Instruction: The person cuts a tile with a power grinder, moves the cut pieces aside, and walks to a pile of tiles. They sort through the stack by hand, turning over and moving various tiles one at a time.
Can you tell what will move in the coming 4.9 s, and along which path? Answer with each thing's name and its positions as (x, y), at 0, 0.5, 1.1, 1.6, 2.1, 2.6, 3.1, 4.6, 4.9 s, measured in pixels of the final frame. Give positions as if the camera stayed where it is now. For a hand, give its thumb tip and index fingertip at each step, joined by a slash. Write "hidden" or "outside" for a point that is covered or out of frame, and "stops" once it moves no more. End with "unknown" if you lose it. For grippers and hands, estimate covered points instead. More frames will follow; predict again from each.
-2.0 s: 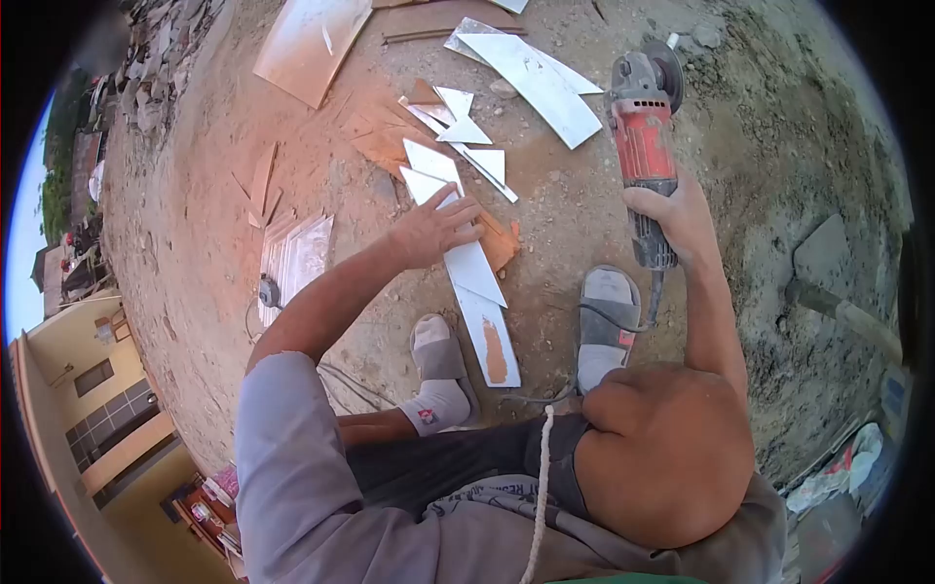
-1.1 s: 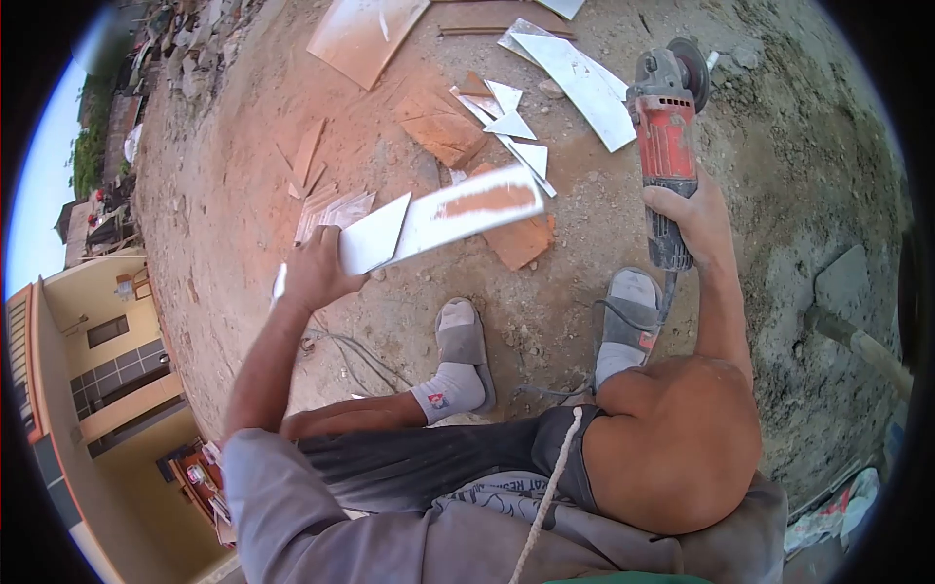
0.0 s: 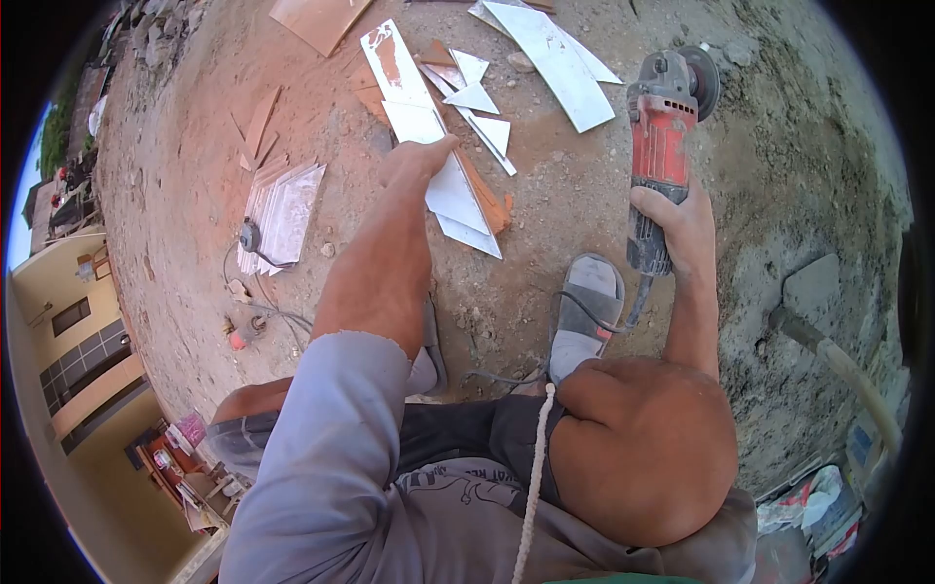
red angle grinder: (662, 149) (648, 165) (648, 184) (653, 211) (647, 251) (652, 258) (660, 215) (644, 216) (652, 219)
long white tile with brown patch: (406, 96) (417, 118) (429, 142) (423, 127) (426, 127) (425, 128) (423, 124) (425, 142) (423, 138)
white parallelogram tile: (450, 190) (458, 206) (465, 218) stops
left hand: (455, 143)/(416, 157) (465, 162)/(423, 172) (475, 177)/(423, 182) (474, 175)/(425, 175) (473, 176)/(417, 179) (473, 177)/(423, 179) (471, 176)/(411, 174) (473, 176)/(422, 174) (473, 178)/(424, 175)
right hand: (637, 194)/(647, 172) (624, 208)/(634, 191) (628, 211)/(636, 193) (632, 219)/(642, 201) (637, 219)/(646, 201) (642, 222)/(649, 203) (637, 230)/(641, 210) (618, 258)/(631, 229) (624, 259)/(639, 232)

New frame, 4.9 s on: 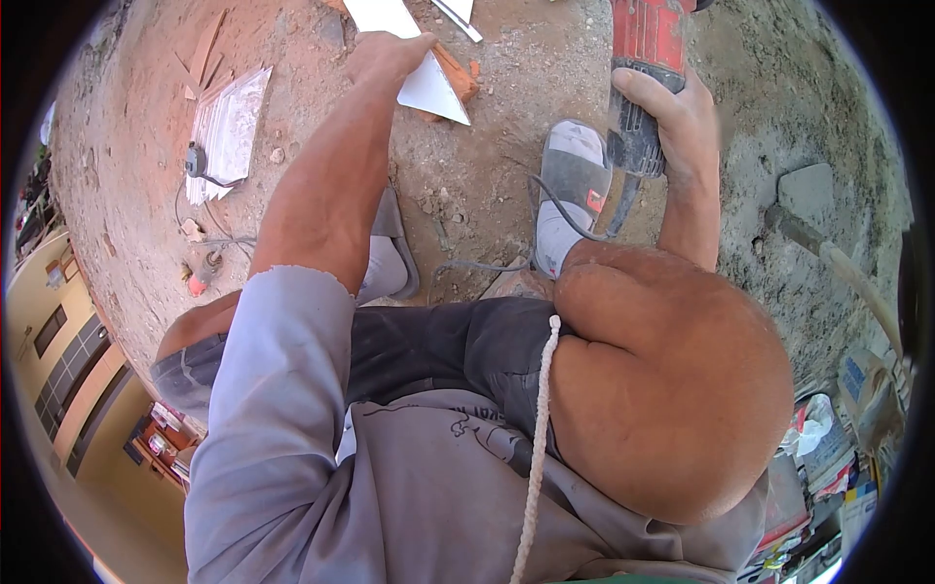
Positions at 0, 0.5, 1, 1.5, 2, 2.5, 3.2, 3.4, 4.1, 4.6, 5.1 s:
red angle grinder: (649, 41) (652, 42) (663, 42) (661, 49) (642, 11) outside outside outside (341, 2) stops
long white tile with brown patch: (377, 9) (374, 10) (341, 4) (373, 20) outside outside outside outside stops
white parallelogram tile: (425, 85) (424, 86) (424, 87) (422, 82) (414, 80) (402, 53) (430, 78) (431, 82) (432, 85) stops
left hand: (434, 42)/(378, 49) (432, 40)/(386, 45) (432, 36)/(377, 42) (435, 39)/(382, 44) (431, 39)/(379, 48) (430, 38)/(368, 53) (416, 57)/(391, 47) stops
right hand: (623, 75)/(633, 65) (627, 80)/(632, 68) (640, 79)/(645, 67) (627, 93)/(641, 74) (614, 62)/(635, 29) (448, 3)/outside (370, 19)/(386, 5) (370, 22)/(386, 11) (375, 27)/(395, 18) stops

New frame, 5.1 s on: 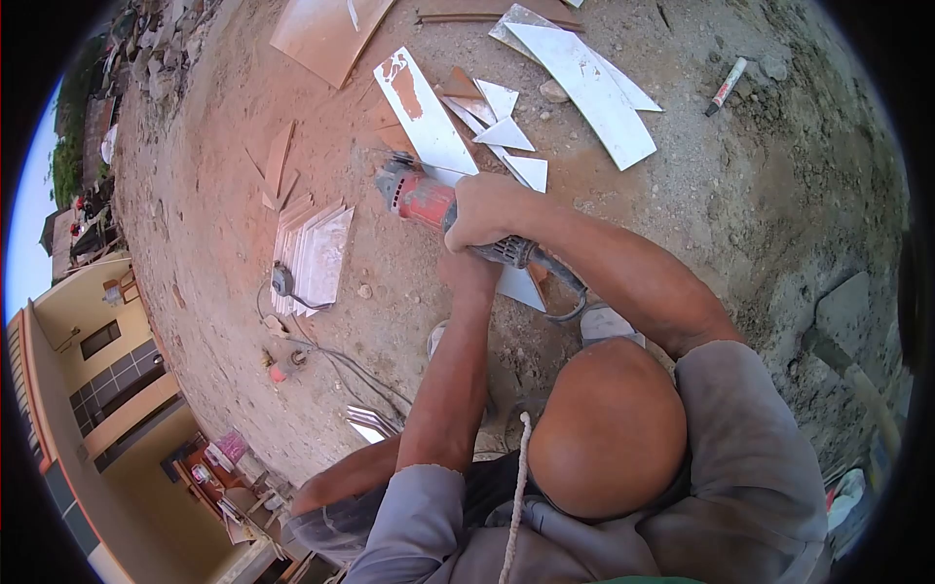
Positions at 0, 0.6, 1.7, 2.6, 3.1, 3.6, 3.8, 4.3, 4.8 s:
red angle grinder: (427, 201) (446, 210) (475, 220) (501, 231) (549, 188) (438, 208) stops
long white tile with brown patch: (432, 137) (432, 138) (437, 138) (434, 141) (442, 197) (434, 155) stops
white parallelogram tile: (514, 285) (512, 281) (513, 282) (511, 280) (420, 273) stops
left hand: (495, 237)/(471, 218) (497, 235)/(464, 210) (499, 232)/(465, 215) (505, 229)/(466, 213) (445, 270)/(411, 281) (497, 256)/(475, 249) (499, 259)/(474, 251) (500, 258)/(466, 244) (499, 257)/(476, 258)
right hand: (467, 247)/(478, 222) (485, 256)/(496, 232) (515, 271)/(531, 240) (542, 288)/(558, 249) (565, 261)/(575, 203) (479, 247)/(486, 205) (474, 244)/(479, 204) stops

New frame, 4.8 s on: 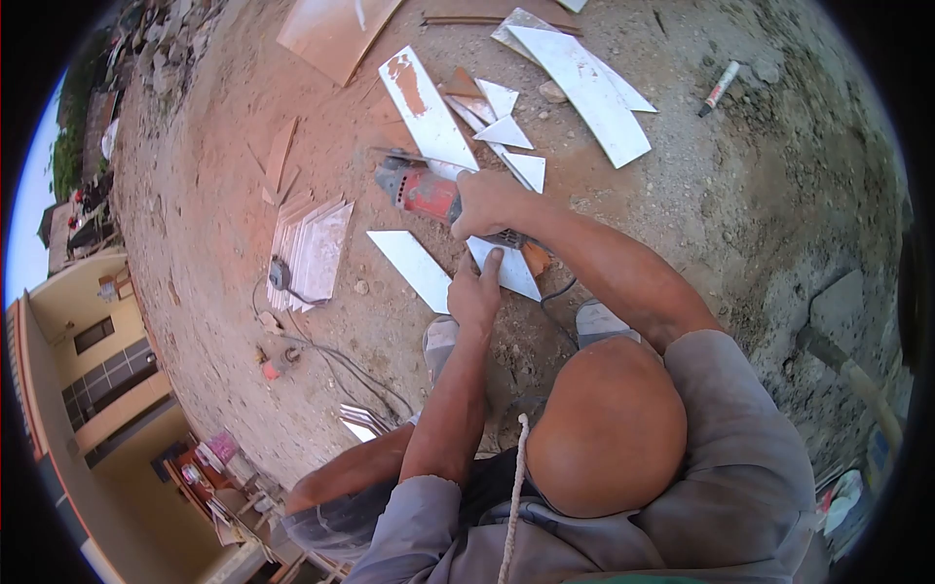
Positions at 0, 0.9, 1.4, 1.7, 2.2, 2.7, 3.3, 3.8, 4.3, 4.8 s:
red angle grinder: (432, 196) (443, 197) (450, 200) (454, 201) (455, 200) (470, 205) (473, 206) (484, 210) (484, 211) (497, 216)
long white tile with brown patch: (438, 143) (450, 136) (452, 138) (451, 140) (454, 137) (457, 139) stops
left hand: (497, 251)/(473, 253) (497, 252)/(480, 263) (495, 253)/(481, 277) stops
right hand: (467, 233)/(475, 195) (481, 237)/(488, 204) (490, 238)/(496, 205) (497, 240)/(501, 206) (498, 239)/(502, 204) (511, 245)/(516, 209) (512, 252)/(520, 212) (520, 259)/(532, 217) (519, 258)/(529, 216) (532, 258)/(540, 220)

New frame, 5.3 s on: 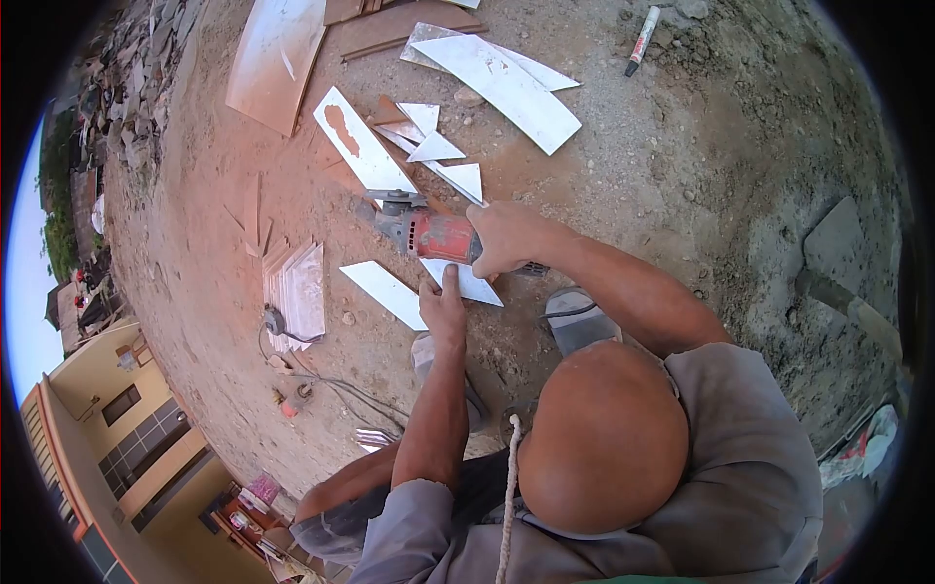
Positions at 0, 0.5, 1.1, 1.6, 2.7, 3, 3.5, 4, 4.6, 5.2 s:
red angle grinder: (444, 237) (459, 240) (455, 237) (443, 235) (432, 233) (428, 232) (403, 226) (397, 190) (520, 147) outside
long white tile with brown patch: (377, 168) (377, 171) (376, 169) (377, 168) (376, 166) (375, 165) (363, 143) stops
white angled tile piece with dark marks: hidden hidden hidden hidden hidden hidden (449, 261) (430, 246) (417, 241) (222, 406)
left hand: (449, 267)/(450, 291) (449, 266)/(448, 292) (452, 268)/(411, 248) (450, 266)/(414, 254) (452, 268)/(408, 252) (452, 267)/(407, 250) (450, 268)/(406, 253) (454, 253)/(393, 247) (438, 257)/(379, 241) (241, 437)/(193, 420)
right hand: (485, 268)/(488, 230) (501, 272)/(502, 232) (495, 268)/(497, 228) (491, 265)/(489, 228) (471, 260)/(470, 219) (467, 258)/(468, 217) (442, 252)/(443, 212) (435, 240)/(440, 190) (523, 213)/(535, 180) outside

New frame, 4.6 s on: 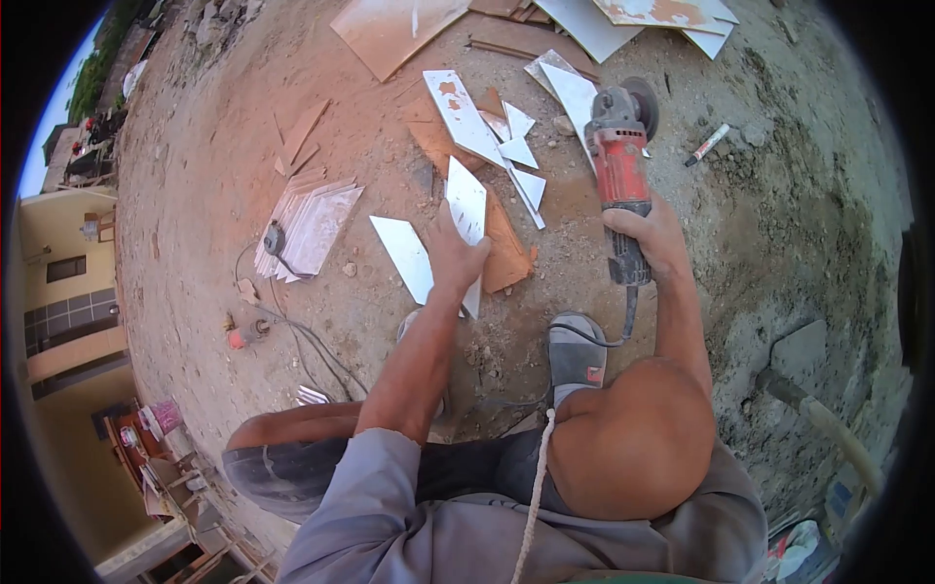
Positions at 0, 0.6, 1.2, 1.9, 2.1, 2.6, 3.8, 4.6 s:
red angle grinder: (621, 172) (741, 66) (810, 81) (854, 142) (848, 160) (718, 149) (657, 167) (652, 176)
white parallelogram tile: (406, 257) (406, 257) (406, 257) (406, 257) (406, 257) (406, 257) (406, 257) (395, 274)
white angled tile piece with dark marks: (467, 219) (202, 286) (311, 433) (325, 420) (310, 416) stops
left hand: (484, 239)/(438, 202) (213, 321)/(169, 277) (323, 444)/(292, 436) (342, 429)/(311, 423) (344, 387)/(316, 380) (436, 171)/(418, 176) (394, 187)/(384, 184) (400, 261)/(358, 254)
right hand: (608, 217)/(615, 202) (735, 73)/(706, 72) (793, 11)/(759, 12) (816, 203)/(787, 160) (819, 197)/(785, 172) (687, 190)/(699, 181) (632, 198)/(648, 195) (633, 212)/(641, 210)

